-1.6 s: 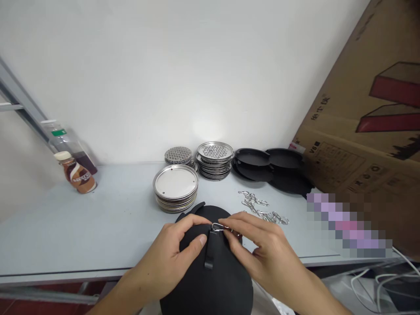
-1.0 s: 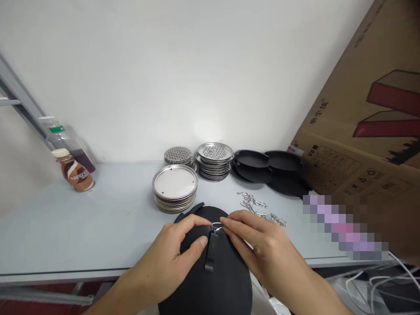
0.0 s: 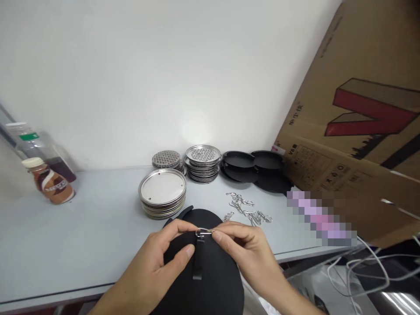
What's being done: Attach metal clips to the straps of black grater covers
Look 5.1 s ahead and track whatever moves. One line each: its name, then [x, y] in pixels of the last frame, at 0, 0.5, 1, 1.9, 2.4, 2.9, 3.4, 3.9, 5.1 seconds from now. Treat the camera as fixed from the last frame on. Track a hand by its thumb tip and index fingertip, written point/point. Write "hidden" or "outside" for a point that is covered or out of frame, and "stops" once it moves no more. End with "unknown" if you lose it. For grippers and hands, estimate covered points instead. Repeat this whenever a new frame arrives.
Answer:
black round grater cover: [198, 280] [208, 274] [239, 173] [276, 155] stops
black round grater cover: [201, 218] [201, 218] [201, 218] [202, 238] [189, 218] [191, 265] [183, 276] [186, 281] [192, 284]
small metal clip: [204, 233] [205, 215] [254, 201] hidden hidden hidden hidden hidden hidden
small metal clip: hidden hidden hidden hidden hidden [220, 221] [200, 232] stops
left hand: [194, 241]/[200, 230] [206, 240]/[197, 244] [241, 177]/[241, 179] [195, 273]/[206, 254] [169, 226]/[181, 211] [154, 297]/[187, 236] [194, 235]/[202, 224] [197, 238]/[202, 228] [197, 242]/[199, 227]
right hand: [213, 231]/[208, 239] [219, 211]/[213, 224] [256, 201]/[260, 211] [274, 153]/[269, 154] [230, 209]/[222, 178] [210, 241]/[206, 241] [208, 240]/[196, 232] [217, 239]/[202, 226] [210, 236]/[199, 233]

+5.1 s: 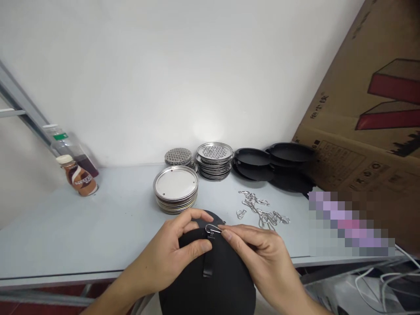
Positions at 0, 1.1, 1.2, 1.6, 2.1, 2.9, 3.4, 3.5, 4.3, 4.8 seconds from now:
black round grater cover: [207, 278] [216, 243] [220, 231] [252, 154] [252, 162] [295, 147] stops
black round grater cover: [211, 218] hidden hidden [202, 240] [202, 242] [200, 239] [202, 237] [202, 233] [212, 267] [192, 268]
small metal clip: hidden hidden hidden hidden hidden hidden [234, 208] [227, 197] [215, 220] [215, 229]
right hand: [225, 233]/[213, 230] [247, 212]/[226, 200] [247, 212]/[234, 196] [266, 152]/[274, 147] [265, 167]/[277, 160] [301, 146]/[317, 142] [307, 145]/[319, 140] [289, 153]/[284, 147] [224, 223]/[212, 215] [220, 225]/[216, 227]

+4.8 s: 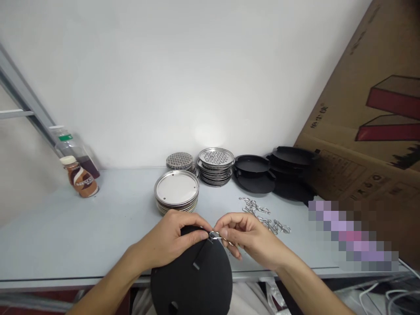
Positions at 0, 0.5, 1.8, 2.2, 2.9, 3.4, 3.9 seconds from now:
black round grater cover: [192, 276] [192, 281] [199, 279] [199, 281] [203, 275] [197, 224] [266, 172]
small metal clip: [215, 235] [216, 236] [208, 234] [208, 234] [240, 210] [255, 198] hidden
left hand: [208, 232]/[214, 232] [207, 236]/[214, 233] [207, 239]/[203, 220] [209, 252]/[203, 207] [208, 244]/[196, 204] [194, 224]/[192, 223] [241, 230]/[226, 193]
right hand: [221, 231]/[216, 234] [225, 241]/[215, 234] [214, 234]/[201, 224] [203, 213]/[199, 244] [214, 201]/[215, 221] [256, 199]/[254, 201] [280, 169]/[282, 160]

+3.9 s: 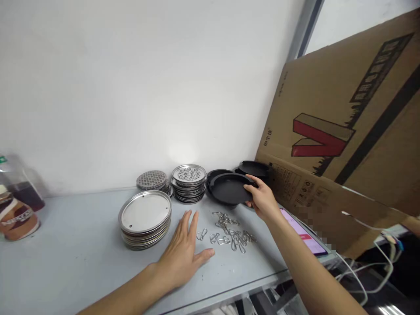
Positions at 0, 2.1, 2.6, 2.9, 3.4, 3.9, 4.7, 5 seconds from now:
black round grater cover: [231, 188] [221, 175] stops
brown Nescafe bottle: [16, 217] outside [14, 212] [26, 212] stops
stack of silver metal plates: [146, 218] [146, 218] [146, 218] [146, 218] [144, 215] [136, 218] stops
pile of metal clips: [228, 234] hidden [197, 240] [195, 240] [206, 229] [196, 242] [210, 242] [217, 240]
left hand: [212, 249]/[198, 212] [30, 214]/outside unknown

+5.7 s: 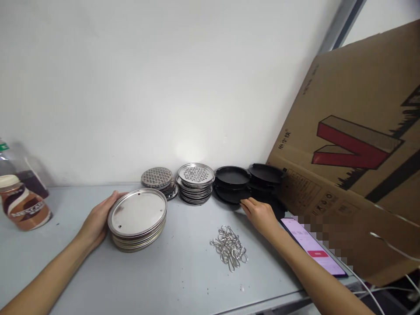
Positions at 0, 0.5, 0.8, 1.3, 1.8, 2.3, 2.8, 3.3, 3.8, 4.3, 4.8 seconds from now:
black round grater cover: [232, 176] [233, 181] [232, 186] stops
black round grater cover: [233, 195] [231, 198] [231, 202] [230, 205] [230, 205] hidden hidden hidden hidden hidden hidden
pile of metal clips: [229, 246] [229, 246] [229, 246] [229, 246] [229, 246] [233, 248] [217, 255] [192, 255] [194, 261] stops
small metal clip: hidden hidden hidden hidden hidden hidden hidden hidden [205, 238] [198, 220] [195, 224]
left hand: [122, 192]/[130, 192] [124, 193]/[130, 193] [125, 194]/[134, 193] [124, 193]/[132, 193] [196, 222]/[198, 211] [245, 274]/[235, 228] [228, 258]/[226, 253] [197, 247]/[202, 237] [200, 241]/[202, 242] [199, 222]/[198, 221] [202, 226]/[201, 237]
right hand: [243, 204]/[241, 206] [240, 205]/[237, 199] [238, 207]/[237, 204] [237, 208]/[246, 217] [192, 214]/[183, 208] [226, 186]/[223, 186] [211, 199]/[210, 203] [206, 256]/[202, 242] [211, 240]/[209, 240] [204, 218]/[201, 215] [198, 219]/[189, 225]

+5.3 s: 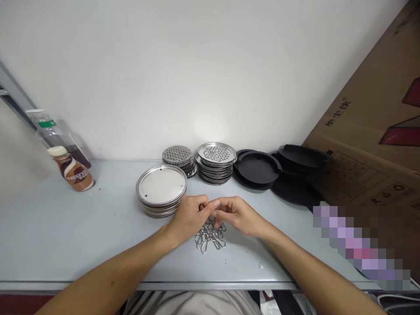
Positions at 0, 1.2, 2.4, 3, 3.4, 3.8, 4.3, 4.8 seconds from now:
small metal clip: hidden [217, 198] [253, 216] [249, 221] [249, 221] [249, 221] [249, 221] hidden
small metal clip: hidden hidden [241, 225] [225, 203] [224, 198] [222, 193] [223, 190] [223, 194]
left hand: [217, 201]/[206, 217] [216, 201]/[216, 196] [239, 226]/[243, 223] [226, 208]/[227, 204] [224, 194]/[226, 193] [226, 196]/[224, 196] [224, 193]/[221, 188] [222, 193]/[225, 192]
right hand: [212, 213]/[209, 217] [221, 200]/[214, 197] [254, 212]/[254, 216] [229, 194]/[230, 200] [220, 201]/[214, 193] [229, 193]/[221, 192] [230, 192]/[223, 191] [227, 194]/[219, 193]

